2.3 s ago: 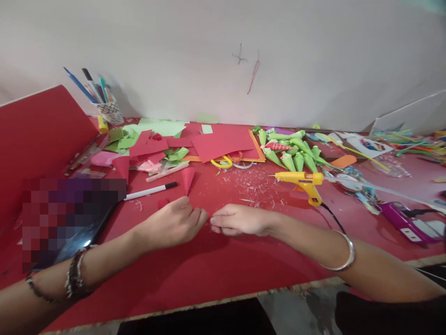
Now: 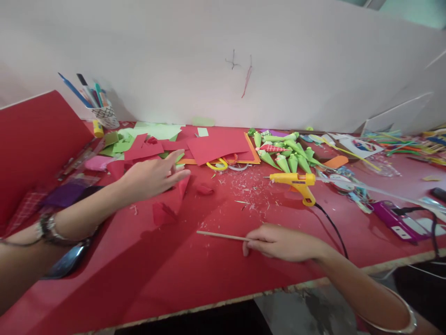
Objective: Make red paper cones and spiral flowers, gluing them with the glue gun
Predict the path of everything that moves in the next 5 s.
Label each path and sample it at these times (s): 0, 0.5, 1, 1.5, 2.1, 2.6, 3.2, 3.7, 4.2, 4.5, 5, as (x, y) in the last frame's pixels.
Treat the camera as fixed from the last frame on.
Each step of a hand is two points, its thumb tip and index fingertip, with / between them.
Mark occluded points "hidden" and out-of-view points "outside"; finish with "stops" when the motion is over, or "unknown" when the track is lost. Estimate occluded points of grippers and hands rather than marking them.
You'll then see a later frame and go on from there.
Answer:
thin wooden stick: (226, 236) (206, 236) (193, 234) (195, 244) (185, 241) (201, 219) (210, 216) (209, 223) (209, 229) (208, 235) (207, 233)
red paper triangle rolled into a spiral: (164, 213) (167, 225) (196, 221) (201, 222) (205, 210) (201, 207) (195, 208) (197, 214) (194, 225) (199, 239) (191, 221)
left hand: (186, 176)/(184, 163) (164, 215)/(166, 214) (189, 210)/(185, 217) (196, 212)/(193, 217) (207, 212)/(209, 202) (205, 216)/(205, 231) (203, 219)/(200, 237) (208, 223)/(197, 240) (209, 230)/(197, 248) (207, 247)/(208, 242) (205, 227)/(193, 249)
right hand: (249, 243)/(244, 258) (233, 237)/(227, 251) (221, 224)/(216, 227) (221, 231)/(210, 216) (222, 222)/(211, 218) (227, 216)/(222, 214) (231, 211)/(223, 207) (219, 222)/(213, 214) (212, 230)/(218, 231) (213, 235)/(221, 242) (213, 226)/(212, 225)

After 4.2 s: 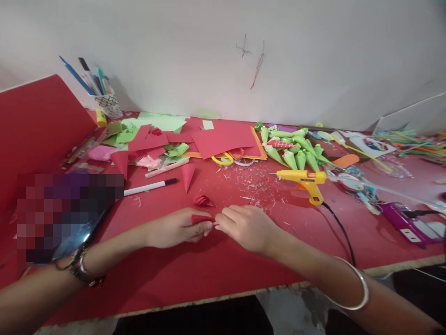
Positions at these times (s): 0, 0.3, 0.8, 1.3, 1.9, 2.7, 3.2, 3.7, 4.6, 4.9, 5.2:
red paper triangle rolled into a spiral: (201, 220) (205, 234) (198, 215) (196, 218) (197, 218) (208, 225) (208, 227) (202, 217) (205, 216) (201, 216) (203, 224)
left hand: (215, 225)/(202, 242) (212, 242)/(212, 237) (211, 221)/(199, 244) (210, 220)/(205, 246) (205, 224)/(196, 244) (206, 225)/(194, 236) (209, 231)/(195, 238) (200, 220)/(186, 231) (197, 213)/(187, 221) (199, 217)/(185, 232) (201, 226)/(187, 238)
right hand: (217, 225)/(223, 226) (218, 230)/(226, 237) (218, 221)/(217, 219) (215, 227)/(225, 228) (213, 225)/(216, 225) (212, 229)/(219, 236) (212, 229)/(222, 230) (209, 219)/(212, 223) (205, 219)/(218, 238) (209, 215)/(213, 219) (212, 224)/(215, 223)

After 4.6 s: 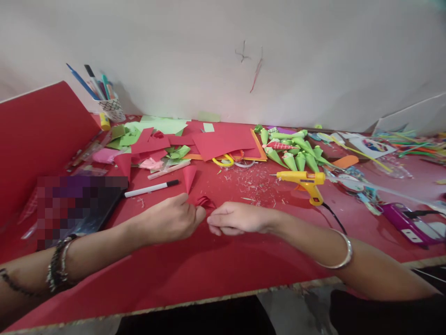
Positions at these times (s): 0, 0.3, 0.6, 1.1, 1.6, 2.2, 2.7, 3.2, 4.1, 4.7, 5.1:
thin wooden stick: hidden hidden hidden hidden (219, 210) (222, 181) (204, 177) stops
red paper triangle rolled into a spiral: (207, 216) (203, 216) (204, 224) (210, 215) (200, 207) (183, 202) (196, 186) (213, 200) (213, 208) (215, 204) (215, 198)
left hand: (199, 213)/(189, 222) (201, 217)/(187, 232) (203, 226)/(189, 238) (193, 214)/(193, 219) (185, 203)/(182, 212) (181, 206)/(169, 207) (202, 191)/(199, 196) (218, 210)/(220, 183) (214, 214)/(220, 187) (216, 211)/(219, 198) (214, 206)/(219, 198)
right hand: (207, 219)/(219, 237) (211, 216)/(215, 220) (213, 224)/(217, 223) (210, 220)/(220, 236) (220, 218)/(222, 228) (237, 191)/(231, 169) (219, 209)/(213, 184) (217, 199)/(220, 184) (216, 206)/(213, 205) (220, 202)/(217, 202) (218, 204)/(218, 201)

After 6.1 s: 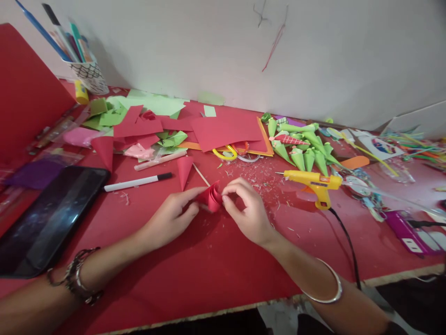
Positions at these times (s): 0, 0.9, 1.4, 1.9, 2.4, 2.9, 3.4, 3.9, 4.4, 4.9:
red paper triangle rolled into a spiral: (212, 197) (212, 203) (212, 199) (211, 199) (211, 200) (211, 196) (210, 201) (196, 218) stops
left hand: (200, 202)/(212, 189) (208, 203)/(216, 193) (210, 203)/(215, 195) (208, 204)/(213, 196) (207, 200)/(212, 198) (205, 204)/(211, 193) (203, 200)/(207, 184) (183, 177)/(196, 176) (188, 181)/(197, 177) (195, 189)/(202, 185)
right hand: (226, 196)/(223, 199) (219, 210)/(213, 211) (216, 209)/(212, 212) (219, 208)/(215, 210) (218, 208)/(214, 210) (224, 201)/(222, 203) (218, 209)/(213, 210) (217, 206)/(217, 188) (221, 202)/(213, 188) (213, 205)/(212, 202)

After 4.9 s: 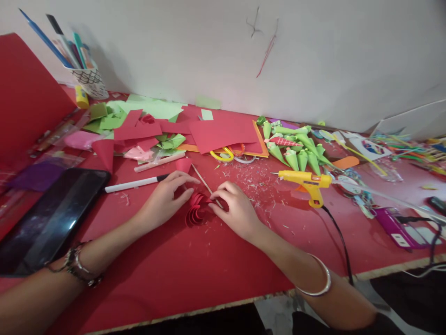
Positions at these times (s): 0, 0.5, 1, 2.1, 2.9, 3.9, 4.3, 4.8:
red paper spiral: (200, 199) (202, 197) (202, 194) (193, 186) (195, 178) (193, 187) (195, 184) (191, 185)
left hand: (193, 189)/(200, 185) (204, 200)/(209, 193) (200, 198)/(206, 188) (193, 186)/(199, 193) (188, 180)/(188, 196) (187, 185)/(198, 177) (184, 183)/(195, 170) (195, 190)/(199, 173)
right hand: (211, 204)/(211, 201) (215, 198)/(211, 199) (212, 190)/(206, 195) (211, 183)/(209, 176) (217, 185)/(214, 187) (201, 194)/(203, 193) (200, 191)/(200, 191) (201, 191)/(199, 192)

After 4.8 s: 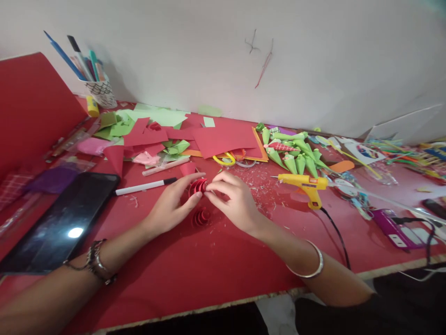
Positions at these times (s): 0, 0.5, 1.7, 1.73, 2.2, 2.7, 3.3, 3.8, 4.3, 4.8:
red paper spiral: (199, 187) (209, 184) (204, 193) (204, 193) (204, 193) (204, 193) (204, 193) hidden hidden hidden
red paper triangle rolled into a spiral: (201, 217) (201, 217) (205, 223) (205, 223) (205, 230) (207, 220) (195, 194) (193, 197) (199, 204) (196, 206)
yellow glue gun: (308, 184) (308, 184) (308, 184) (308, 184) (308, 184) (308, 182) (301, 174) (262, 198) (261, 192) (261, 189)
left hand: (201, 192)/(204, 176) (189, 182)/(197, 172) (197, 227)/(205, 221) (197, 228)/(205, 222) (193, 233)/(212, 224) (204, 217)/(212, 223) (192, 199)/(195, 194) (193, 204)/(196, 199) (197, 208)/(197, 222) (186, 206)/(192, 198)
right hand: (208, 192)/(205, 194) (218, 186)/(215, 188) (270, 206)/(265, 209) (273, 208)/(268, 210) (315, 206)/(326, 208) (300, 192)/(304, 194) (283, 188)/(282, 195) (241, 204)/(252, 198) (242, 199)/(247, 201) (239, 200)/(242, 203)

